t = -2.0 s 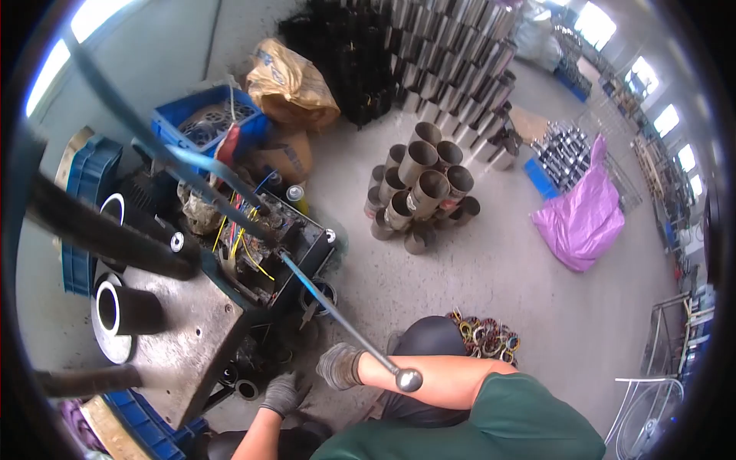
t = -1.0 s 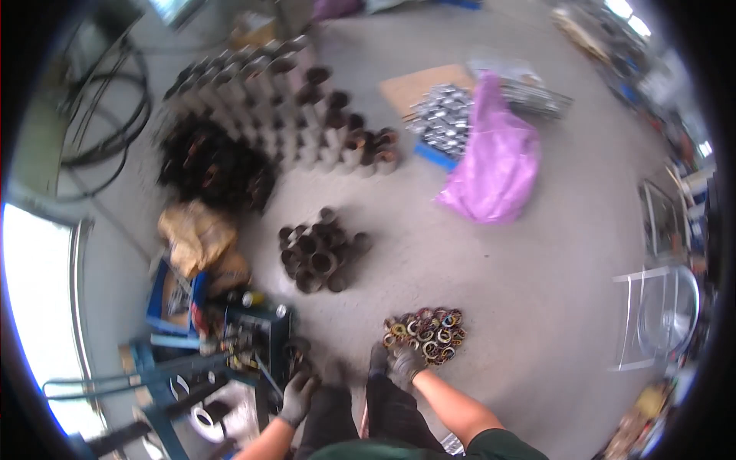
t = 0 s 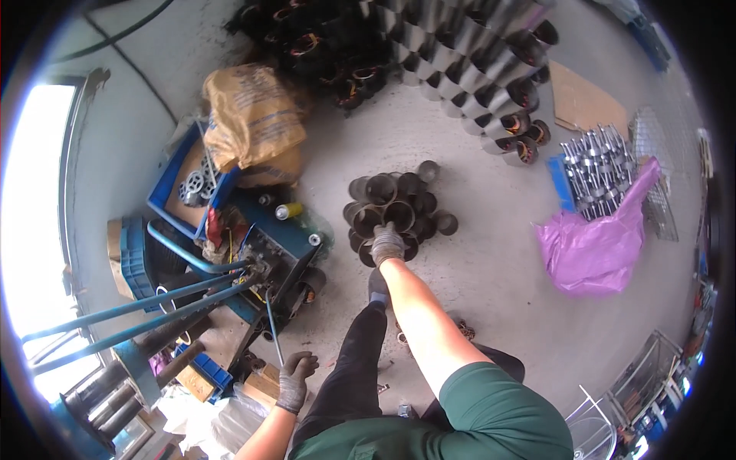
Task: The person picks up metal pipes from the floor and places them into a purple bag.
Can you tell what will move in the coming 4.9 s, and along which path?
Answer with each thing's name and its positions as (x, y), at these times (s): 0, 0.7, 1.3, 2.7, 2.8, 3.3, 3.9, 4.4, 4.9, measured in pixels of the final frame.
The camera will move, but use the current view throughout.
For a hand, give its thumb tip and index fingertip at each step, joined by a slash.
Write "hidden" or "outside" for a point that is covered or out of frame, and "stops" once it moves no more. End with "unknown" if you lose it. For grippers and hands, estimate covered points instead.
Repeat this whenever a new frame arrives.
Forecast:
purple woven bag: (596, 245) (596, 245) (597, 231) (643, 250) (649, 255) (652, 257) (676, 290) (688, 290) (657, 264)
bunch of three steel pipes: (383, 210) (557, 342) (519, 415) (674, 286) (669, 294) (642, 296) (604, 293) (602, 267) hidden
left hand: (305, 358)/(310, 354) (542, 294)/(538, 288) (596, 250)/(593, 248) (655, 262)/(657, 258) (659, 259)/(659, 255) (644, 290)/(643, 286) (671, 301)/(677, 295) (689, 268)/(694, 267) (669, 244)/(675, 245)
right hand: (378, 242)/(380, 229) (565, 346)/(562, 336) (521, 430)/(509, 420) (684, 282)/(677, 270) (680, 281)/(672, 270) (651, 272)/(643, 267) (615, 283)/(613, 277) (609, 269)/(610, 260) (649, 286)/(648, 279)

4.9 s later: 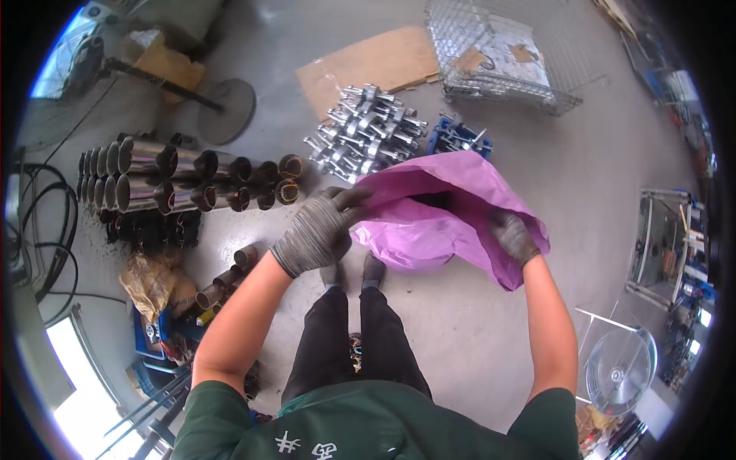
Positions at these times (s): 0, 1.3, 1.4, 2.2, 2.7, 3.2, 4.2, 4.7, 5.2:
purple woven bag: (443, 213) (245, 325) stops
left hand: (341, 229)/(368, 213) (269, 358)/(268, 352) (271, 362)/(269, 357) (279, 366)/(278, 360) (278, 365)/(278, 361) (283, 363)/(282, 358) stops
right hand: (488, 226)/(488, 214) (232, 311)/(226, 305) (211, 305)/(208, 294) (266, 278)/(263, 276) (250, 297)/(250, 304) (254, 298)/(251, 302) (251, 296)/(247, 304) (250, 299)/(250, 307) (256, 308)/(253, 304)

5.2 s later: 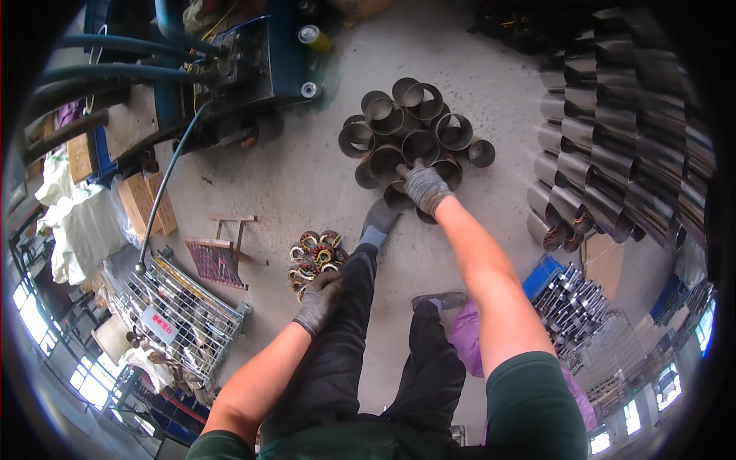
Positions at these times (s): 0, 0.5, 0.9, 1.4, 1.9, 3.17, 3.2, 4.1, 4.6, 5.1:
purple woven bag: (469, 339) (469, 339) (469, 339) (541, 428) (520, 404) (489, 349) stops
bunch of five steel pipes: (414, 170) (459, 294) outside outside (499, 408) hidden hidden hidden hidden hidden
bunch of four steel pipes: (403, 117) (403, 117) (403, 117) (403, 117) (403, 117) (403, 117) (403, 117) (400, 118) (410, 133) (409, 235)
left hand: (340, 284)/(341, 275) (345, 291)/(351, 281) (503, 378)/(510, 369) (551, 428)/(554, 421) outside/(489, 454) (426, 332)/(430, 306) (408, 316)/(410, 290) (328, 210)/(324, 202) (370, 155)/(374, 146) (346, 259)/(353, 252)
right hand: (399, 183)/(400, 168) (458, 324)/(456, 309) outside outside/(520, 451) (524, 401)/(535, 387) (489, 380)/(492, 370) (478, 364)/(480, 353) (400, 129)/(420, 92) (398, 135)/(406, 122) (427, 258)/(430, 249)

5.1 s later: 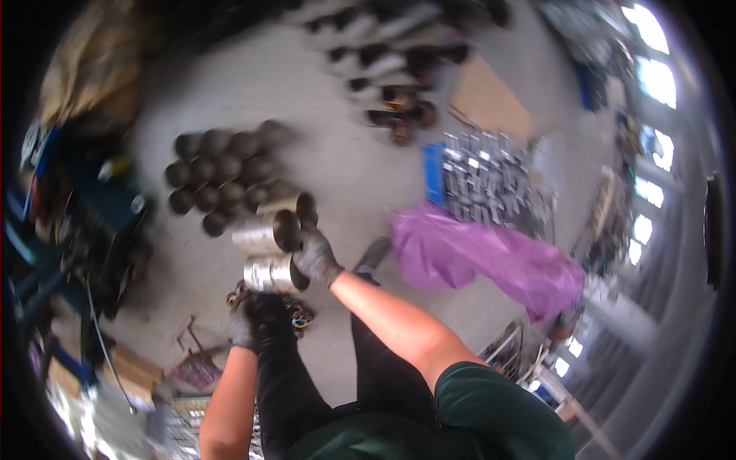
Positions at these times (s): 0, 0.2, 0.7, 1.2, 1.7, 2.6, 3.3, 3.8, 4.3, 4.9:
purple woven bag: (483, 255) (483, 255) (488, 257) (478, 268) (493, 270) (457, 263) (470, 274) stops
bunch of four steel pipes: (276, 242) (414, 286) (586, 351) (544, 293) (500, 273) hidden hidden hidden hidden hidden
bunch of five steel pipes: (247, 198) (247, 198) (247, 198) (247, 198) (247, 198) (247, 198) (247, 198) (245, 186) (254, 184) (261, 184)
left hand: (252, 297)/(254, 287) (306, 289)/(305, 282) (570, 295)/(573, 287) (552, 287)/(568, 275) (570, 289)/(589, 270) (402, 280)/(403, 258) (226, 268)/(222, 248) (348, 308)/(341, 297) (342, 291)/(339, 283) (338, 293)/(335, 287)
right hand: (294, 250)/(290, 241) (405, 293)/(406, 286) (566, 353)/(568, 337) (530, 283)/(526, 273) (500, 250)/(499, 243) (506, 320)/(508, 314) (283, 204)/(274, 193) (263, 189)/(242, 186) (271, 190)/(255, 181) (266, 194)/(259, 187)

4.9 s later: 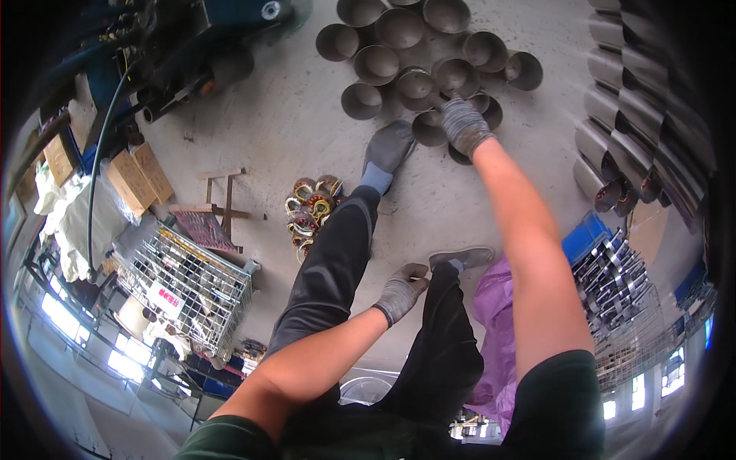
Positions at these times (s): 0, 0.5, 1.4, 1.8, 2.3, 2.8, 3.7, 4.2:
purple woven bag: (497, 333) (497, 333) (512, 314) (505, 298) (508, 336) (492, 282) (494, 259) (510, 280)
bunch of five steel pipes: (449, 103) (532, 298) (479, 451) (512, 433) hidden hidden hidden hidden
left hand: (425, 281)/(425, 270) (403, 284)/(407, 277) (498, 439)/(510, 430) (472, 427)/(479, 418) (523, 438)/(525, 437) (536, 418)/(538, 419) (536, 406)/(559, 395) (536, 439)/(565, 414)
right hand: (436, 115)/(432, 101) (523, 286)/(517, 270) (471, 444)/(480, 433) (531, 411)/(534, 399) (506, 355)/(519, 346) (478, 370)/(477, 369) (501, 341)/(499, 339) (512, 378)/(514, 369)

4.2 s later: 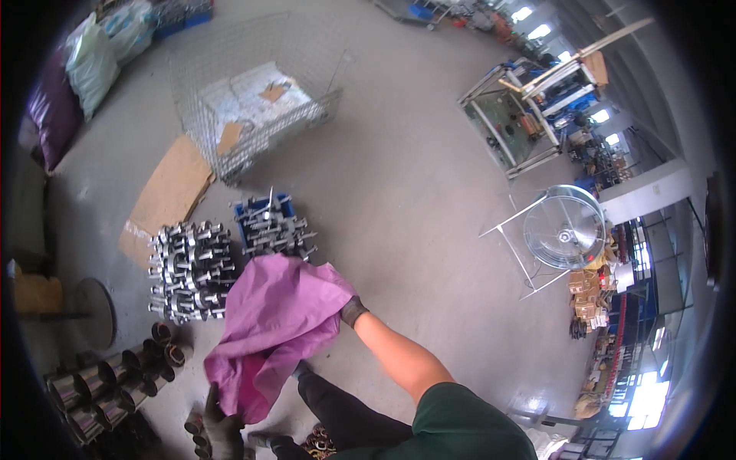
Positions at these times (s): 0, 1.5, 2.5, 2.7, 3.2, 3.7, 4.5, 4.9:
purple woven bag: (276, 328) (289, 307) (293, 254) (320, 256) (320, 263) stops
bunch of short steel pipes: (201, 432) (201, 432) (201, 432) (201, 432) (201, 432) (201, 432) (202, 437) (203, 447)
left hand: (235, 417)/(210, 382) (176, 397)/(164, 364) (219, 429)/(193, 390) (210, 439)/(173, 412) outside outside outside/(224, 458) outside/(224, 457)
right hand: (324, 281)/(321, 276) (323, 285)/(311, 268) (226, 272)/(219, 248) (279, 345)/(279, 329) (244, 453)/(242, 453) (206, 431)/(198, 426) (201, 432)/(204, 446) (205, 445)/(212, 457)

